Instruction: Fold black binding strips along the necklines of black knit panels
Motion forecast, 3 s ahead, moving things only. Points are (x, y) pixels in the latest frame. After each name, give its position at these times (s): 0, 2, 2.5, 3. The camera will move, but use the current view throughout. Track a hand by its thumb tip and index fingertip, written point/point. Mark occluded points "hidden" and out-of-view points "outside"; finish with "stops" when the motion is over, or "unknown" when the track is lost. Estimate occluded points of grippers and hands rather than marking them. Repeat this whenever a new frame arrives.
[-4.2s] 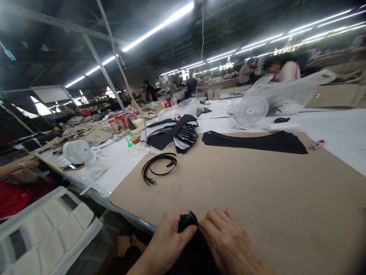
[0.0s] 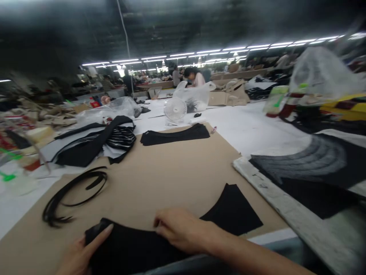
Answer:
black knit panel with neckline binding: (163, 249) (177, 247) (173, 205) (170, 180)
right hand: (161, 231)/(156, 230) (180, 241)/(169, 232) unknown

